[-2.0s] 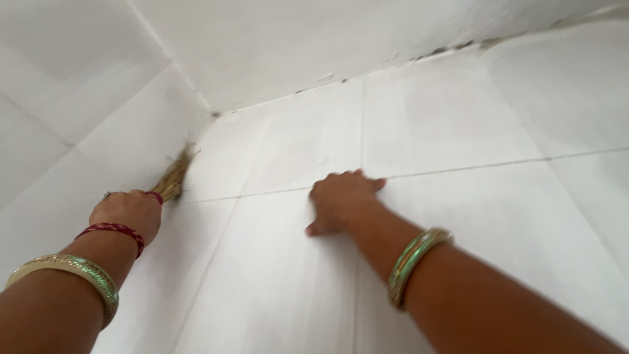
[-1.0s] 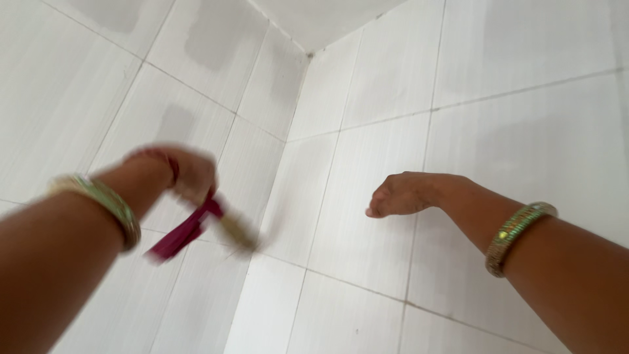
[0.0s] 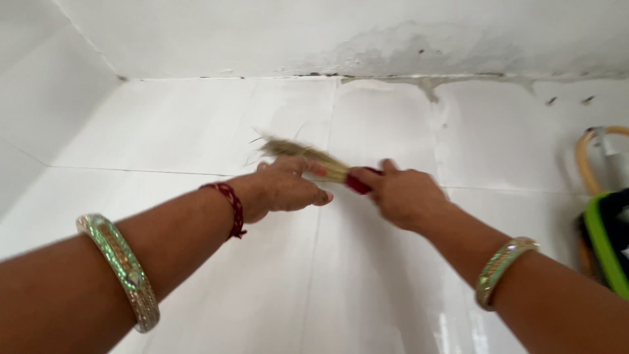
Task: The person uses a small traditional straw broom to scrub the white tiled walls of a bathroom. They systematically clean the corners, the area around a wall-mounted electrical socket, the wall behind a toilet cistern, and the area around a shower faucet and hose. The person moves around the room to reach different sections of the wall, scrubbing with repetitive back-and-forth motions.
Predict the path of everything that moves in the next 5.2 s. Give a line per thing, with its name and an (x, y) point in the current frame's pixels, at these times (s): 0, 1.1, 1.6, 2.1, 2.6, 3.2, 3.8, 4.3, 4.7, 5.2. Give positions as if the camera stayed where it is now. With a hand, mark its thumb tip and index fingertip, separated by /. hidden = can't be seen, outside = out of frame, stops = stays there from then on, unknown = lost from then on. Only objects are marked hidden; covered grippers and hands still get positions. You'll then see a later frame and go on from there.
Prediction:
small straw broom with maroon cloth wrap: (334, 172) (529, 100) (552, 110) (537, 82) outside outside outside outside outside outside
left hand: (331, 200)/(324, 177) (476, 151)/(493, 98) (438, 95)/(479, 66) (451, 65)/(490, 34) (464, 39)/outside (581, 53)/(590, 32) (612, 37)/(609, 16) (625, 87)/(603, 90) outside/(617, 112) (597, 157)/(593, 138)
right hand: (371, 194)/(358, 169) (533, 135)/(540, 115) (539, 132)/(556, 127) (570, 107)/(554, 86) outside outside outside outside outside outside

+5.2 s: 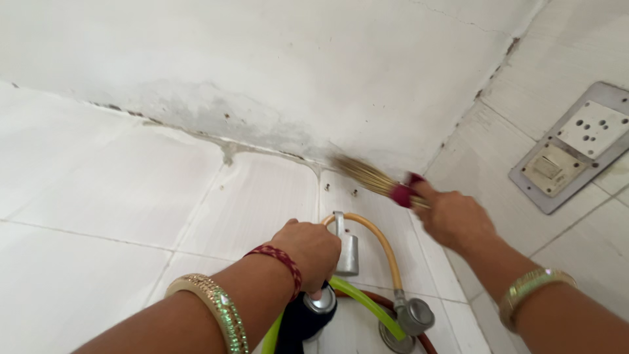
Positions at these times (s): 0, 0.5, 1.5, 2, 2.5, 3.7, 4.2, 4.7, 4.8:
small straw broom with maroon cloth wrap: (387, 188) (439, 203) (447, 217) (471, 236) (543, 311) outside outside (592, 107) (592, 112)
left hand: (312, 296)/(318, 274) (313, 291)/(319, 268) (318, 269)/(319, 264) (336, 290)/(313, 286) outside/(376, 330) outside outside (467, 245)/(446, 221) (472, 200)/(450, 184)
right hand: (419, 212)/(424, 192) (466, 212)/(474, 202) (473, 222)/(478, 211) (512, 238)/(492, 225) (613, 300)/(570, 294) outside outside outside outside

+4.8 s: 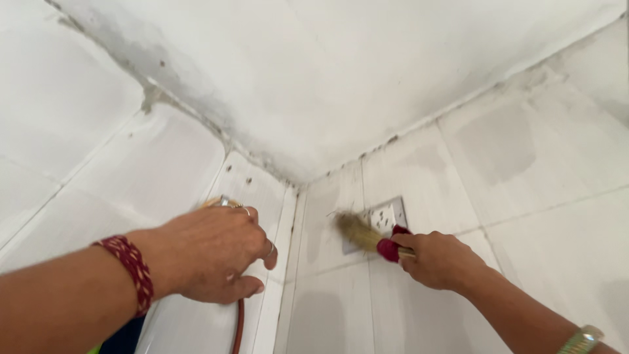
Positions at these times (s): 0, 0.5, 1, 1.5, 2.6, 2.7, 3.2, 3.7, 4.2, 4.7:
small straw broom with maroon cloth wrap: (374, 243) (376, 228) (391, 248) (382, 177) (406, 189) (418, 215) (306, 263) (390, 238) (356, 299) (268, 294)
left hand: (256, 285)/(262, 268) (290, 250)/(292, 235) (310, 246)/(313, 231) (401, 188)/(377, 204) (392, 216)/(383, 206) (400, 241)/(389, 222) (302, 277)/(299, 301) (387, 272)/(368, 244) (324, 352)/(328, 301) (257, 325)/(248, 320)
right hand: (405, 255)/(398, 237) (414, 242)/(408, 234) (431, 242)/(420, 232) (418, 190)/(425, 180) (486, 258)/(471, 206) (485, 261)/(469, 207) (490, 268)/(469, 213) (495, 275)/(469, 219) (495, 273)/(469, 224) (496, 274)/(468, 228)

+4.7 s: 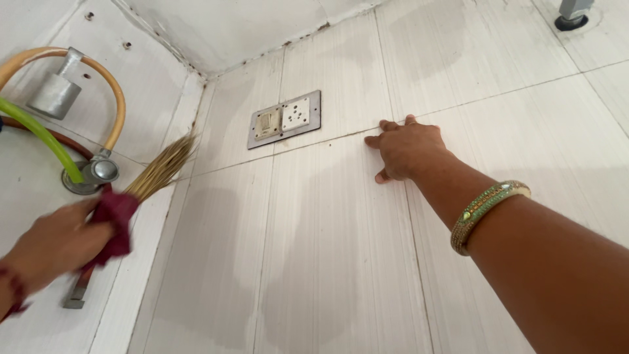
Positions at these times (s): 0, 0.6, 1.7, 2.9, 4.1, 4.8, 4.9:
small straw broom with maroon cloth wrap: (136, 193) (340, 85) (286, 50) (247, 72) (103, 87) (131, 20) (108, 53)
left hand: (116, 224)/(108, 219) (316, 113)/(317, 115) (284, 71)/(276, 84) (246, 92)/(237, 105) outside outside outside
right hand: (380, 182)/(367, 137) (387, 160)/(367, 147) (478, 27)/(467, 35) (383, 80)/(376, 85) (184, 120)/(151, 93) (181, 76)/(181, 44) (165, 102)/(155, 74)

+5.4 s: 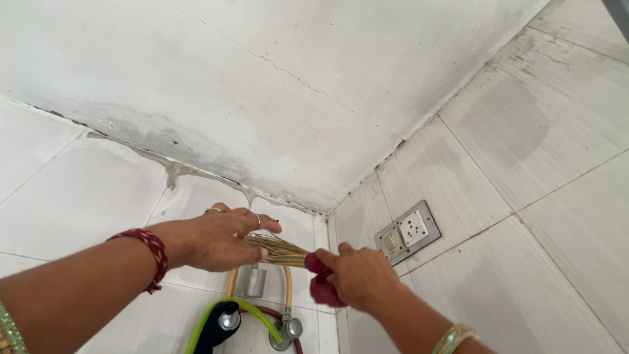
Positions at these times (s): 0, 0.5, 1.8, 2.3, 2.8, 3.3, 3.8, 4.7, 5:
small straw broom with maroon cloth wrap: (297, 258) (331, 344) outside outside outside outside outside outside outside
left hand: (266, 257)/(277, 232) (249, 324)/(256, 281) outside outside outside outside outside outside outside
right hand: (330, 280)/(324, 257) (354, 325)/(369, 323) outside outside outside outside outside outside outside

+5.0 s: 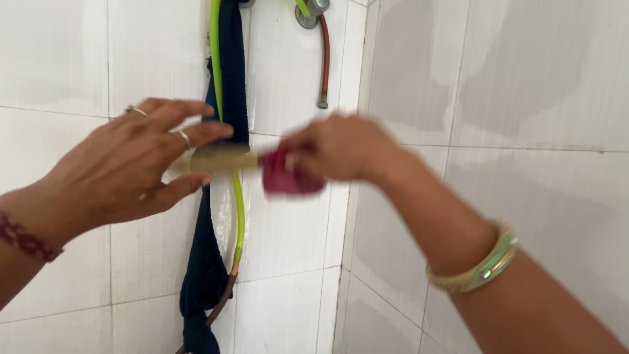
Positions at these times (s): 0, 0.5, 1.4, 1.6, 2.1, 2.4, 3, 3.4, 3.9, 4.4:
small straw broom with maroon cloth wrap: (249, 160) (257, 211) outside (237, 330) outside outside outside outside outside outside
left hand: (207, 180)/(217, 135) (195, 232)/(208, 202) outside/(154, 332) outside/(149, 339) outside outside outside outside outside outside
right hand: (289, 164)/(280, 150) (290, 226)/(288, 213) outside/(269, 347) (281, 337)/(276, 320) outside outside outside outside outside outside

